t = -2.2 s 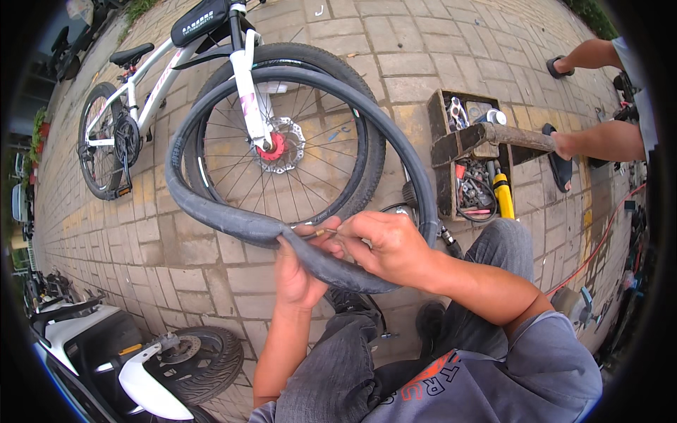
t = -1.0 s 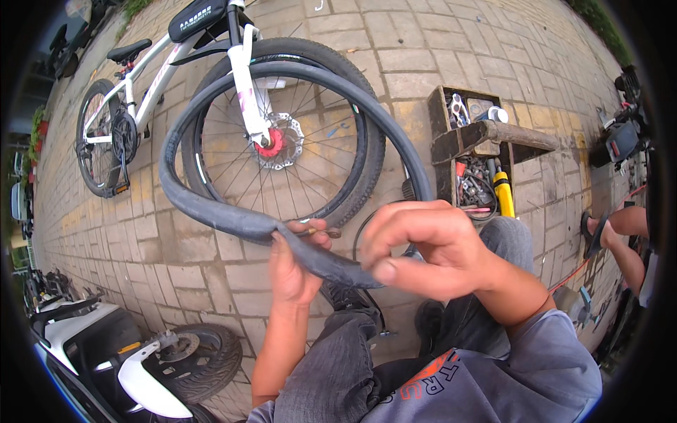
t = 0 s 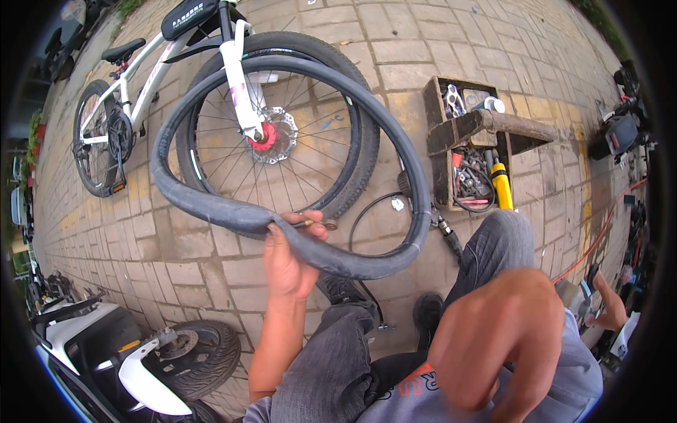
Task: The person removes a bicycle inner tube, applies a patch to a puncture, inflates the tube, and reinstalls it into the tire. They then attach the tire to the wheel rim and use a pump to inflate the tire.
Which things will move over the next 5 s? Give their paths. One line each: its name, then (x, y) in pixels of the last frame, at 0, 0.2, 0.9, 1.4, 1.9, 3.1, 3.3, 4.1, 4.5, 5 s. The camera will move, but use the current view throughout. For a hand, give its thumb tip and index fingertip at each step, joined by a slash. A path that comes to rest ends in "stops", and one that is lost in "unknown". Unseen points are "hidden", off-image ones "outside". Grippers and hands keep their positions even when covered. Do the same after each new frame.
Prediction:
gray rubber inner tube: (249, 218) (250, 219) (253, 222) (261, 224) (265, 226) (265, 229) (265, 229) (269, 227) stops
left hand: (267, 227)/(295, 216) (268, 227)/(297, 217) (273, 229)/(301, 219) (284, 232)/(311, 222) (294, 235)/(314, 222) (291, 237)/(313, 226) (292, 236)/(313, 225) (294, 231)/(316, 222) stops
right hand: outside (408, 360)/(417, 339) (333, 228)/(331, 233) (338, 226)/(333, 227) (338, 219)/(326, 220) unknown

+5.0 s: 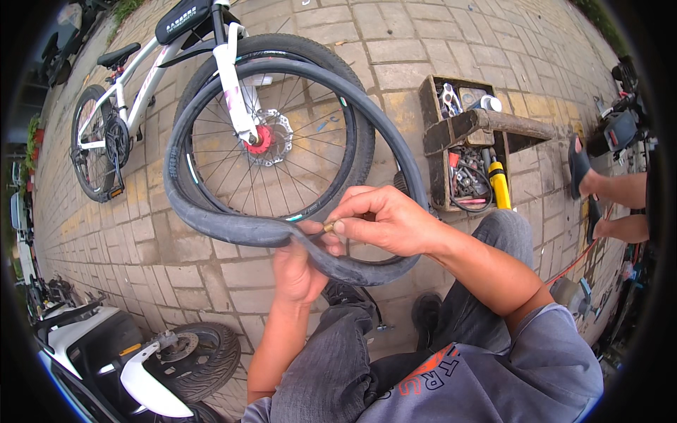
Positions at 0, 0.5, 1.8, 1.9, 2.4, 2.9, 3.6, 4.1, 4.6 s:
gray rubber inner tube: (267, 233) (266, 232) (290, 213) (291, 213) (296, 212) (303, 228) (342, 149) (289, 156) (285, 159)
small metal valve tool: (329, 226) (329, 227) (472, 134) (473, 137) (477, 136) hidden hidden hidden hidden
left hand: (291, 235)/(314, 226) (292, 237)/(313, 226) (313, 217)/(333, 203) (314, 217)/(334, 204) (323, 214)/(340, 203) (385, 225)/(382, 217) (389, 229)/(392, 234) (356, 209)/(355, 207) (349, 214)/(348, 208)
right hand: (342, 228)/(329, 227) (342, 229)/(329, 229) (475, 132)/(475, 133) (480, 135)/(480, 135) (473, 141)/(469, 139) (344, 245)/(342, 208) (368, 160)/(361, 172) (483, 187)/(486, 179) (508, 223)/(502, 227)

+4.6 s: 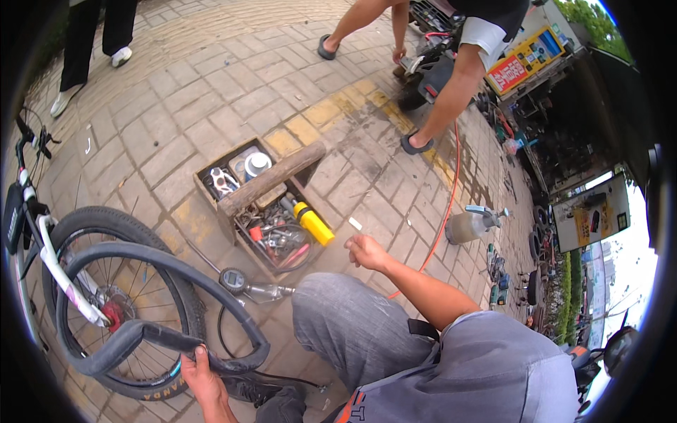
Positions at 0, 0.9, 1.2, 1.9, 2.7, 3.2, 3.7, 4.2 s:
gray rubber inner tube: (129, 334) (136, 301) (141, 298) (145, 295) (174, 307) (149, 298) (142, 301) (149, 360)
left hand: (200, 346)/(197, 341) (207, 330)/(206, 329) (212, 330)/(210, 327) (216, 329)/(216, 326) (206, 341)/(210, 339) (221, 335)/(220, 333) (225, 343)/(217, 334) (236, 376)/(238, 369)
right hand: (347, 244)/(346, 249) (336, 292)/(341, 294) (337, 299)/(337, 297) (335, 300)/(337, 299) (324, 293)/(327, 288) (334, 288)/(336, 284) (244, 347)/(255, 333) (238, 385)/(251, 375)

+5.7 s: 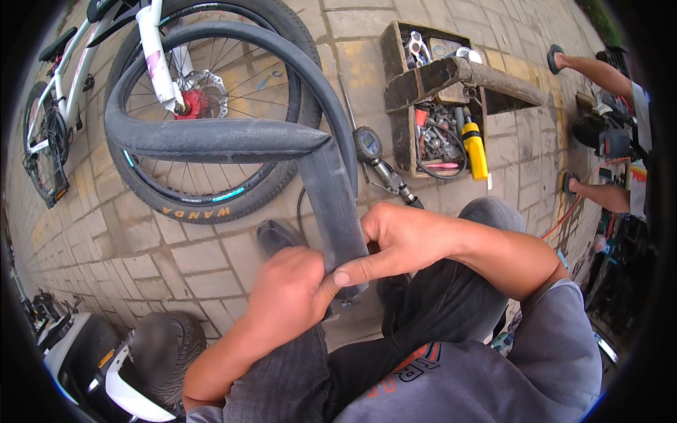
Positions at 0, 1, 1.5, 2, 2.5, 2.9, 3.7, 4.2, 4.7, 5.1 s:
gray rubber inner tube: (280, 141) (246, 177) (243, 153) (208, 175) (209, 212) (220, 219) (226, 223) (242, 228) (224, 223) (233, 221)
left hand: (349, 276)/(321, 273) (329, 321)/(317, 317) (301, 273)/(292, 276) (287, 237)/(276, 223) (253, 235)/(247, 220) (264, 226)/(263, 221) (265, 230)/(274, 218) (276, 233)/(287, 221) (254, 222)/(267, 213) (264, 227)/(274, 219)
right hand: (339, 279)/(367, 272) (329, 320)/(331, 328) (327, 283)/(329, 277) (297, 243)/(301, 229) (286, 242)/(285, 226) (290, 242)/(300, 233) (302, 248)/(305, 238) (308, 242)/(308, 221) (301, 249)/(296, 219) (304, 245)/(300, 217)

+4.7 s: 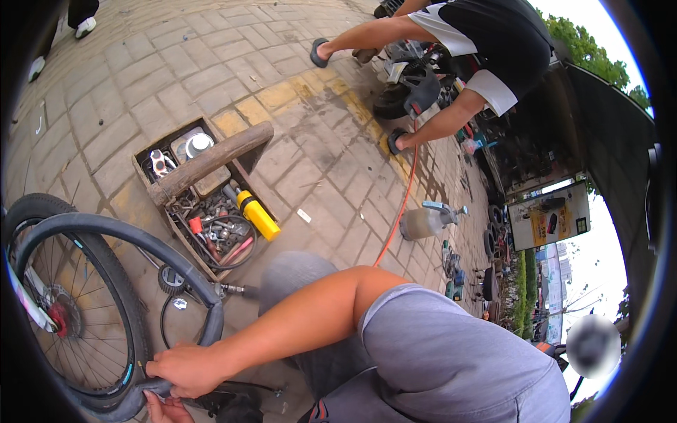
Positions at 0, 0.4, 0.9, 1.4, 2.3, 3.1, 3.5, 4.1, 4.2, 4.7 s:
left hand: (146, 390)/(151, 377) (153, 391)/(156, 380) (154, 391)/(160, 380) (153, 392)/(156, 383) (150, 396)/(149, 382) (149, 389)/(150, 385) (159, 386)/(160, 380) (155, 386)/(160, 381) (156, 389)/(162, 384) (156, 394)/(166, 395)

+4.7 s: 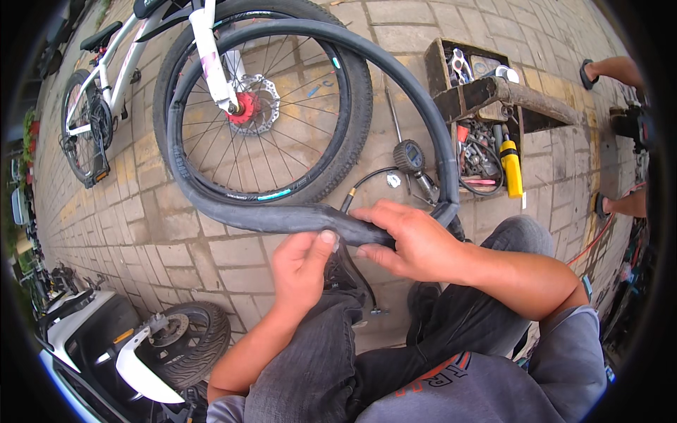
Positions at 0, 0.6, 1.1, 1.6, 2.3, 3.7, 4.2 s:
gray rubber inner tube: (296, 218) (306, 205) (309, 207) (309, 200) (304, 202) (305, 205) (309, 205)
left hand: (327, 234)/(333, 241) (349, 216)/(357, 221) (355, 219)/(354, 223) (355, 216)/(357, 214) (335, 209)/(346, 211) (336, 211)/(343, 218) (340, 210)/(350, 215)
right hand: (367, 252)/(358, 217) (380, 236)/(372, 207) (380, 240)/(370, 209) (381, 239)/(370, 199) stops

